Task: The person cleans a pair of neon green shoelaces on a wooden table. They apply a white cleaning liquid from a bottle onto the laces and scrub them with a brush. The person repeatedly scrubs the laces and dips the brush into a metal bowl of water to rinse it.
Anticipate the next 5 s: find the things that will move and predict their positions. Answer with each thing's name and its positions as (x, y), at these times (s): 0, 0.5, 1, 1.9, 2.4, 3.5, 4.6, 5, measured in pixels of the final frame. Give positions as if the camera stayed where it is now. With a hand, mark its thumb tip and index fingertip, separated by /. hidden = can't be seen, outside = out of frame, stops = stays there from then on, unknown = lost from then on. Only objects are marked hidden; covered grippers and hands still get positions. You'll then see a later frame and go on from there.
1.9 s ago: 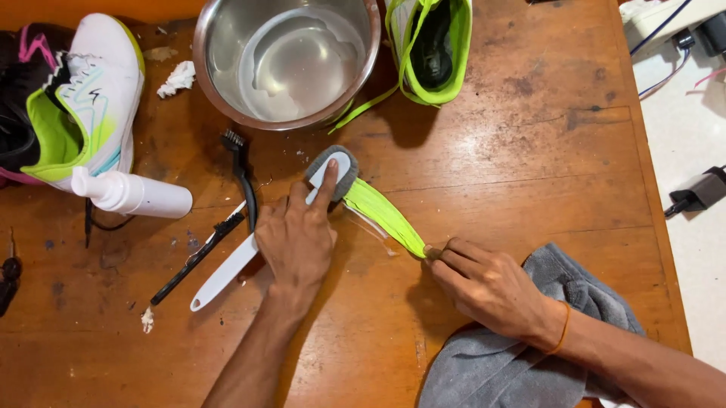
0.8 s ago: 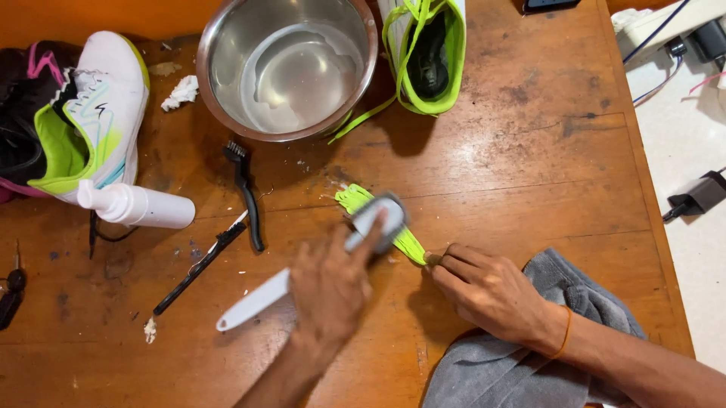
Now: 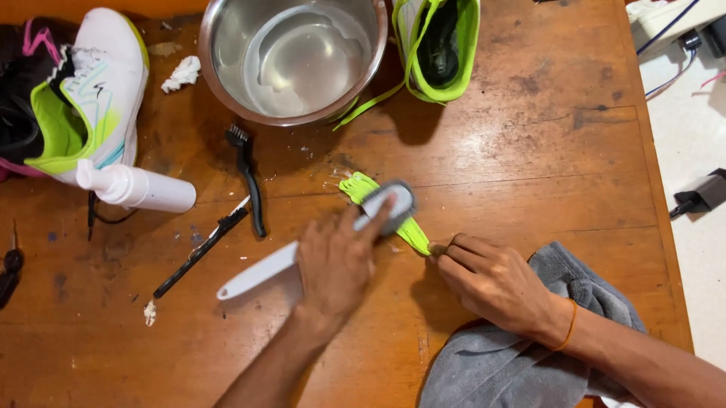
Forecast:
white-handled scrub brush with grey bristles: (365, 221) (328, 205) (302, 188) (294, 182) (297, 183) (287, 181) (296, 192) (319, 202)
bundle of neon green shoelaces: (399, 224) (389, 214) (384, 219) (390, 215) (394, 214) (361, 187) (393, 199) (400, 214)
left hand: (354, 239)/(387, 190) (328, 219)/(338, 190) (303, 204)/(311, 180) (297, 196)/(305, 175) (300, 198)/(305, 175) (289, 195)/(296, 174) (296, 201)/(309, 203) (316, 213)/(320, 185)
right hand: (439, 263)/(446, 269) (436, 254)/(437, 243) (406, 203)/(380, 202) (390, 184)/(382, 187) (400, 182)/(395, 179) (384, 192)/(391, 193) (423, 211)/(422, 222) (433, 226)/(450, 213)

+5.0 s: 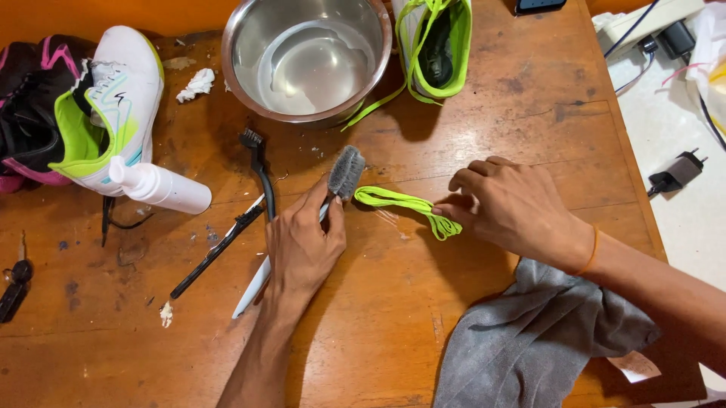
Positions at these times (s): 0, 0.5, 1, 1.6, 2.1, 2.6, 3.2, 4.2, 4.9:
white-handled scrub brush with grey bristles: (335, 193) (352, 212) (348, 198) (348, 204) (361, 210) (372, 218) (386, 221) (359, 196) (381, 218)
bundle of neon green shoelaces: (408, 203) (413, 204) (405, 203) (399, 205) (403, 208) (407, 212) (381, 198) (400, 204) (380, 192)
left hand: (333, 202)/(335, 178) (352, 222)/(344, 218) (349, 210)/(347, 192) (347, 215)/(345, 198) (362, 219)/(361, 207) (375, 224)/(371, 220) (379, 237)/(392, 201) (353, 243)/(375, 185) (363, 242)/(385, 188)
right hand: (440, 210)/(454, 199) (425, 224)/(427, 208) (422, 236)/(424, 211) (413, 214)/(418, 199) (427, 207)/(426, 207) (424, 223)/(427, 222) (432, 231)/(423, 221) (433, 229)/(428, 225) (430, 231)/(432, 227)

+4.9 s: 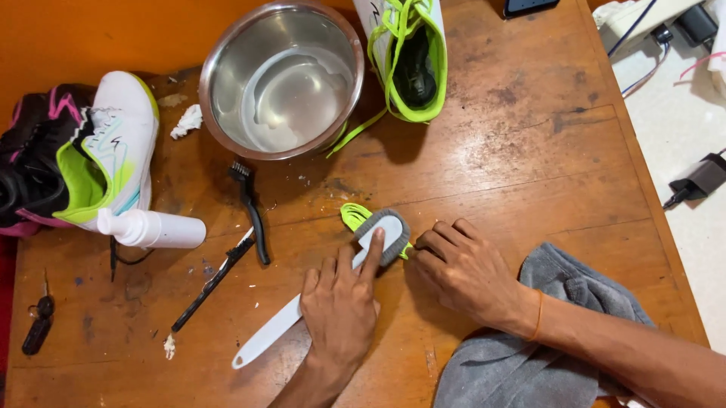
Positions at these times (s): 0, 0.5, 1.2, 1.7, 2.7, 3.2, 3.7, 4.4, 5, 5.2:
white-handled scrub brush with grey bristles: (366, 247) (336, 225) (369, 244) (367, 243) (353, 229) (378, 255) (376, 254) (351, 228) (384, 250) (319, 216)
bundle of neon green shoelaces: (363, 221) (381, 230) (363, 219) (364, 219) (388, 235) (368, 222) (371, 221) (391, 235) (367, 222) (376, 228)
left hand: (351, 271)/(367, 218) (341, 270)/(355, 212) (352, 274)/(376, 227) (353, 267)/(380, 233) (351, 254)/(362, 210) (356, 271)/(383, 228) (357, 276)/(385, 235) (341, 252)/(363, 222) (363, 271)/(383, 225) (325, 244)/(339, 200)
right hand: (416, 260)/(418, 256) (421, 263)/(414, 254) (427, 258)/(429, 267) (426, 259)/(432, 262) (416, 260)/(422, 256) (414, 259)/(427, 258) stops

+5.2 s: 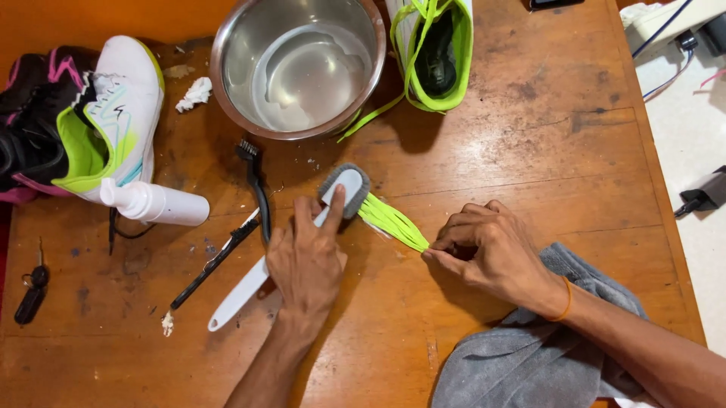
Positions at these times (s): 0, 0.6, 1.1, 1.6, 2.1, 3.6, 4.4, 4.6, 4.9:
white-handled scrub brush with grey bristles: (329, 203) (347, 219) (386, 245) (340, 211) (398, 243) (362, 223) (389, 241) (378, 240) (390, 242)
bundle of neon green shoelaces: (388, 219) (397, 224) (378, 212) (392, 220) (380, 213) (401, 226) (378, 208) stops
left hand: (332, 232)/(352, 188) (339, 251)/(367, 204) (369, 265)/(397, 232) (337, 241)/(359, 208) (377, 258)/(406, 231) (356, 254)/(375, 215) (374, 258)/(402, 225) (367, 256)/(398, 227) (383, 251)/(396, 223)

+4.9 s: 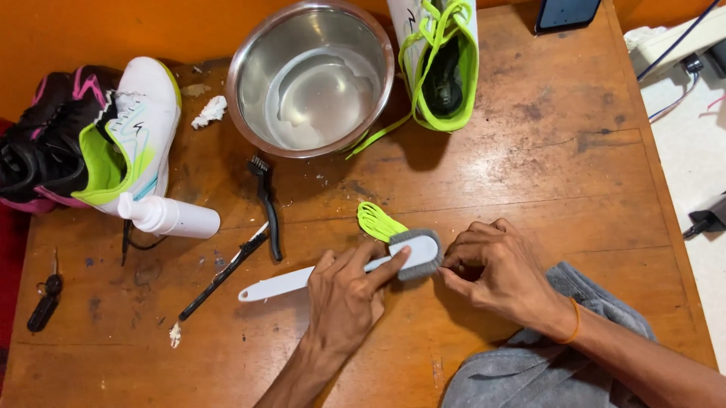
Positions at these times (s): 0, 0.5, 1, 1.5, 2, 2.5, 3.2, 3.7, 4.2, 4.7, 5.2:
white-handled scrub brush with grey bristles: (394, 258) (346, 229) (381, 245) (337, 224) (344, 222) (387, 265) (361, 234) (383, 256) (360, 236) (322, 226) (327, 222)
bundle of neon green shoelaces: (386, 227) (395, 237) (378, 225) (394, 235) (392, 234) (385, 228) (404, 241) (379, 224) (402, 244) (388, 234) (395, 239)
left hand: (387, 267)/(400, 239) (344, 262)/(365, 228) (364, 267)/(387, 241) (334, 251)/(351, 223) (333, 251)/(346, 207) (380, 289)/(415, 250) (358, 259)/(383, 225) (374, 276)/(396, 230) (370, 263)/(390, 225) (319, 251)/(333, 204) (320, 245)/(329, 193)
right hand: (433, 270)/(439, 273) (438, 272)/(437, 271) (439, 271)/(438, 273) (441, 273)/(440, 272) (438, 271)/(439, 271) (439, 269)/(442, 271) (434, 271)/(441, 275) (435, 271)/(442, 276) (434, 272)/(440, 274) (434, 271)/(435, 273) (424, 277)/(428, 256)

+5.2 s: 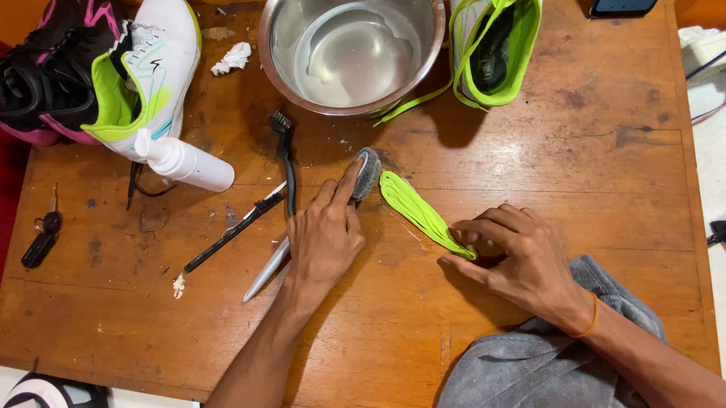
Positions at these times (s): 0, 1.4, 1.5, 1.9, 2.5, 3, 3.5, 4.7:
white-handled scrub brush with grey bristles: (353, 189) (370, 205) (372, 213) (354, 200) (414, 236) (360, 230) (353, 200) (359, 189)
bundle of neon green shoelaces: (422, 214) (450, 200) (456, 199) (454, 193) (456, 218) (429, 215) (429, 216) (420, 200)
left hand: (343, 212)/(359, 159) (360, 222)/(381, 177) (367, 226)/(384, 184) (354, 218)/(363, 191) (403, 256)/(412, 232) (359, 242)/(362, 230) (346, 217)/(358, 182) (353, 220)/(378, 168)
right hand: (448, 256)/(455, 235) (479, 214)/(465, 220) (480, 211)/(466, 217) (478, 206)/(458, 210) (476, 240)/(454, 235) (458, 238)/(437, 233) (469, 238)/(453, 238) (459, 238)/(458, 239)

